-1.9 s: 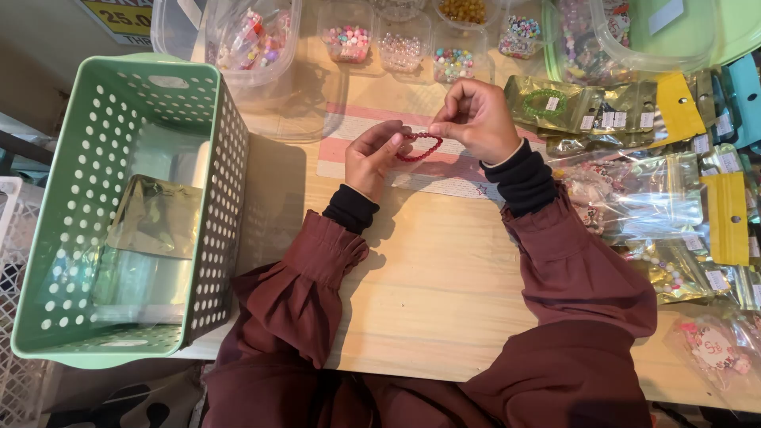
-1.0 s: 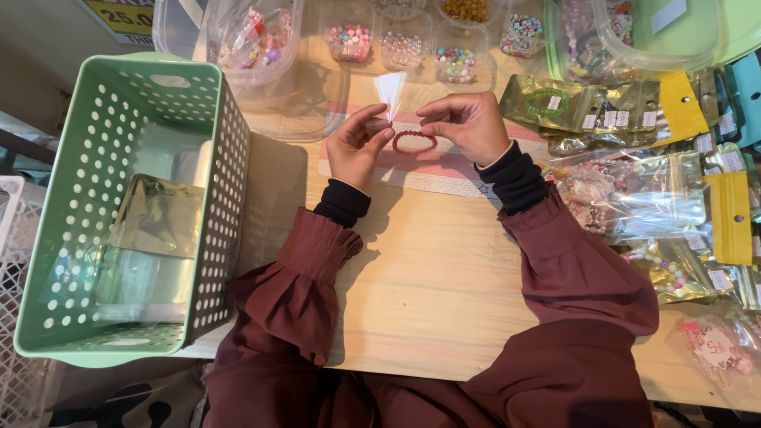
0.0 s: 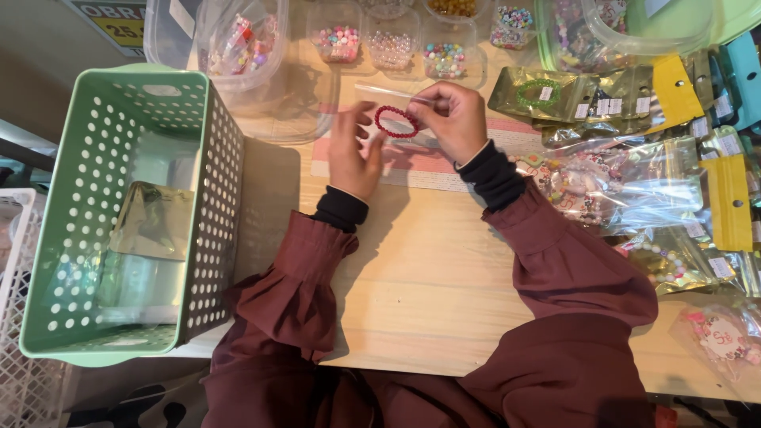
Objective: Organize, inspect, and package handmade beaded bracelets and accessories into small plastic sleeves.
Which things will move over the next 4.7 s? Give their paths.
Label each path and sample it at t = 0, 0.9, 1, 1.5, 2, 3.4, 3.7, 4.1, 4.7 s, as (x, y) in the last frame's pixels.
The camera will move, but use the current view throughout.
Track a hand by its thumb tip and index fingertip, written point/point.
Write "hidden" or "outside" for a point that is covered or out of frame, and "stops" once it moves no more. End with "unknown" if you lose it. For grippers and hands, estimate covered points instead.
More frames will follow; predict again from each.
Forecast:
red bead bracelet in clear sleeve: (397, 122) hidden hidden hidden hidden (197, 49) stops
clear plastic sleeve: hidden hidden hidden hidden hidden hidden (153, 172) (145, 86) (345, 112)
right hand: (413, 106)/(414, 103) (366, 160)/(364, 141) (368, 160)/(365, 144) (365, 165)/(362, 153) (366, 165)/(363, 154) (366, 166)/(364, 157) (366, 165)/(364, 157) (367, 152)/(362, 143) (406, 104)/(400, 84)

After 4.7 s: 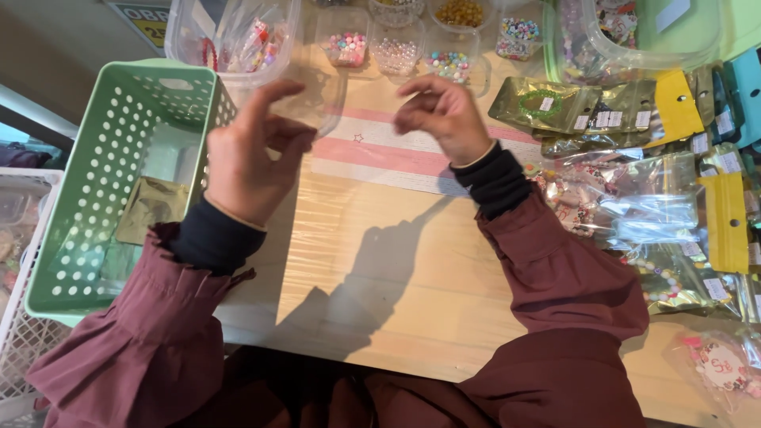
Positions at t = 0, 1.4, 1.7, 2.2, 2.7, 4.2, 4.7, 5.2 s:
clear plastic sleeve: (339, 121) (459, 172) (451, 158) (451, 155) (452, 143) (451, 156) (450, 156) (439, 146)
multicolored bead bracelet: hidden hidden hidden hidden hidden (459, 126) (445, 134) (433, 137)
left hand: (309, 137)/(300, 93) (451, 161)/(449, 130) (448, 158)/(446, 129) (448, 158)/(448, 134) (450, 147)/(443, 123) (455, 149)/(446, 120) (450, 143)/(449, 120) (424, 123)/(436, 123)
right hand: (404, 115)/(400, 96) (628, 6)/(625, 11) (605, 39)/(601, 37) (593, 59)/(596, 52) unknown

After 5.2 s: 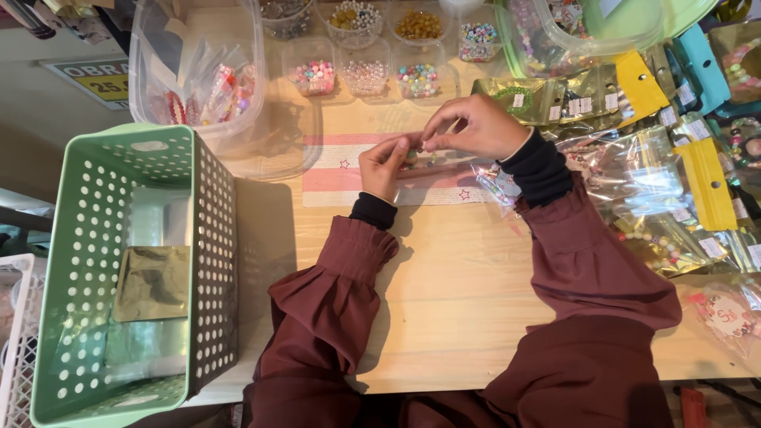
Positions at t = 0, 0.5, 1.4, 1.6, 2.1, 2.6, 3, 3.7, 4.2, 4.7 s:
clear plastic sleeve: (426, 160) (409, 153) (394, 145) (391, 147) (387, 141) (383, 136) (390, 139) (394, 153) stops
multicolored bead bracelet: (417, 152) (403, 152) (395, 143) (392, 145) (396, 142) (395, 141) (397, 148) (399, 158) (396, 165) (392, 161)
left hand: (406, 139)/(416, 136) (382, 136)/(390, 129) (368, 137)/(374, 132) (371, 139)/(369, 133) (374, 142)/(366, 132) (374, 138)/(377, 126) (379, 140)/(378, 129) (369, 136)/(379, 131) (371, 147)/(373, 123) (362, 141)/(359, 123)
right hand: (431, 147)/(428, 138) (414, 124)/(412, 93) (404, 147)/(402, 141) (400, 148)/(397, 144) (406, 133)/(399, 140) (401, 140)/(396, 133) (406, 137)/(398, 134) (411, 126)/(403, 130) (409, 132)/(403, 115) (407, 129)/(404, 126)

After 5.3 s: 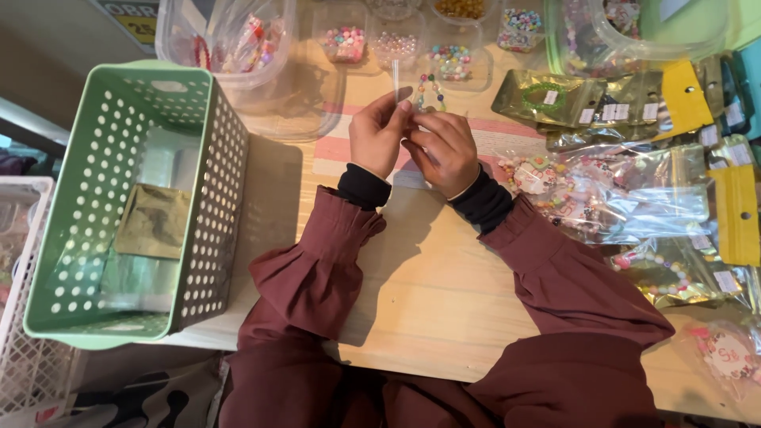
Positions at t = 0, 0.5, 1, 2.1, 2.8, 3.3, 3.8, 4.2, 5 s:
clear plastic sleeve: (422, 93) hidden hidden (236, 22) (227, 18) stops
multicolored bead bracelet: (429, 95) hidden hidden hidden (222, 38) stops
left hand: (404, 104)/(407, 90) (243, 1)/outside unknown
right hand: (410, 140)/(413, 131) (409, 144)/(404, 122) (408, 146)/(402, 125) (408, 150)/(403, 132) (475, 84)/(482, 62) outside (606, 36)/(595, 31) (617, 35)/(624, 34) (588, 47)/(607, 51)

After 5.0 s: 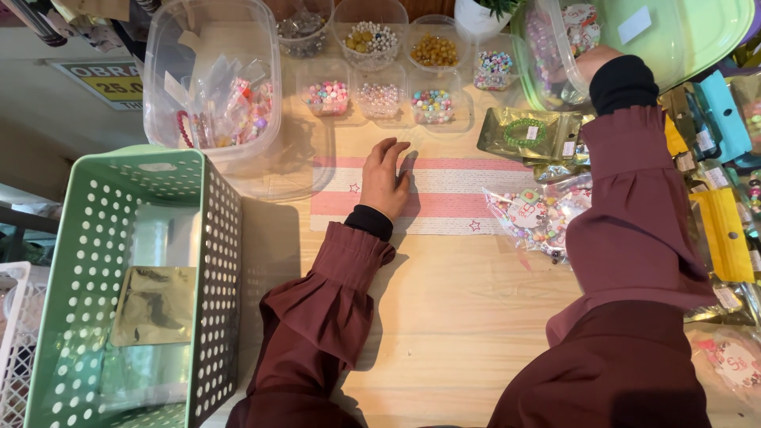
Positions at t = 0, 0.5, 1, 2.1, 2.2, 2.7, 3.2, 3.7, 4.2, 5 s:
black bead bracelet: hidden hidden (549, 46) (412, 209) (412, 209) (410, 206) (414, 207) (421, 204) (427, 206) (433, 212)
clear plastic sleeve: hidden hidden hidden hidden hidden hidden hidden (156, 184) (391, 205) (406, 241)
left hand: (405, 175)/(406, 145) (406, 176)/(407, 147) (403, 174)/(408, 148) (177, 255)/(179, 210) (178, 251)/(184, 210) (128, 213)/(123, 208) (77, 210)/(61, 189) (108, 200)/(106, 175) (363, 201)/(356, 178) (402, 225)/(408, 205)
right hand: (552, 77)/(569, 78) (577, 39)/(589, 48) (586, 19)/(574, 39) (410, 202)/(406, 195) (409, 203)/(407, 195) (409, 201)/(405, 193) (412, 202)/(408, 194) (424, 188)/(419, 183) (435, 182)/(429, 169) (432, 192)/(429, 188)

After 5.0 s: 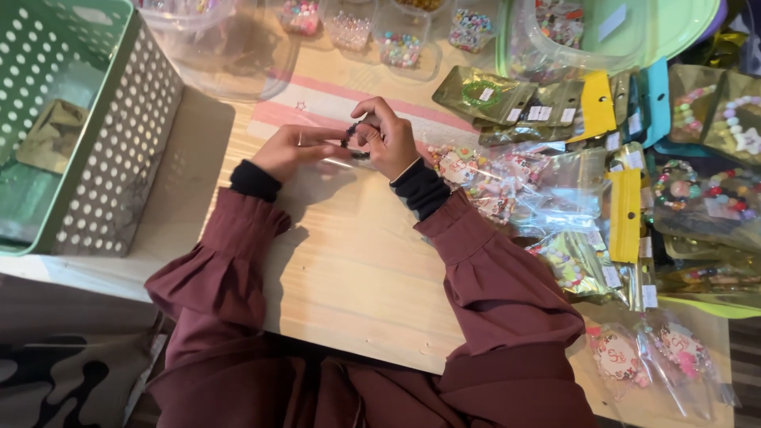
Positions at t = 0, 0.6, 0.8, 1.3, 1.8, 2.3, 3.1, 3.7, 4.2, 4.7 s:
black bead bracelet: (360, 140) (368, 137) (398, 97) (408, 91) (397, 107) (391, 108) (369, 147) (386, 145) (418, 122) (450, 101)
clear plastic sleeve: (332, 166) (356, 148) (364, 146) (369, 141) (373, 152) (375, 151) (377, 162) (388, 152) (415, 106) (463, 85)
left hand: (327, 146)/(344, 135) (352, 155)/(349, 131) (361, 153)/(358, 128) (364, 143)/(361, 116) (365, 154)/(365, 125) (368, 153)/(367, 125) (371, 145)/(375, 121) (380, 165)/(383, 134) (372, 144)/(370, 112) (407, 168)/(413, 139)
right hand: (363, 120)/(359, 114) (386, 121)/(390, 116) (411, 85)/(412, 82) (434, 62)/(433, 61) (409, 74)/(411, 74) (403, 79)/(405, 77) (381, 121)/(380, 112) (392, 115)/(392, 89) (436, 105)/(435, 62) (471, 101)/(476, 77)

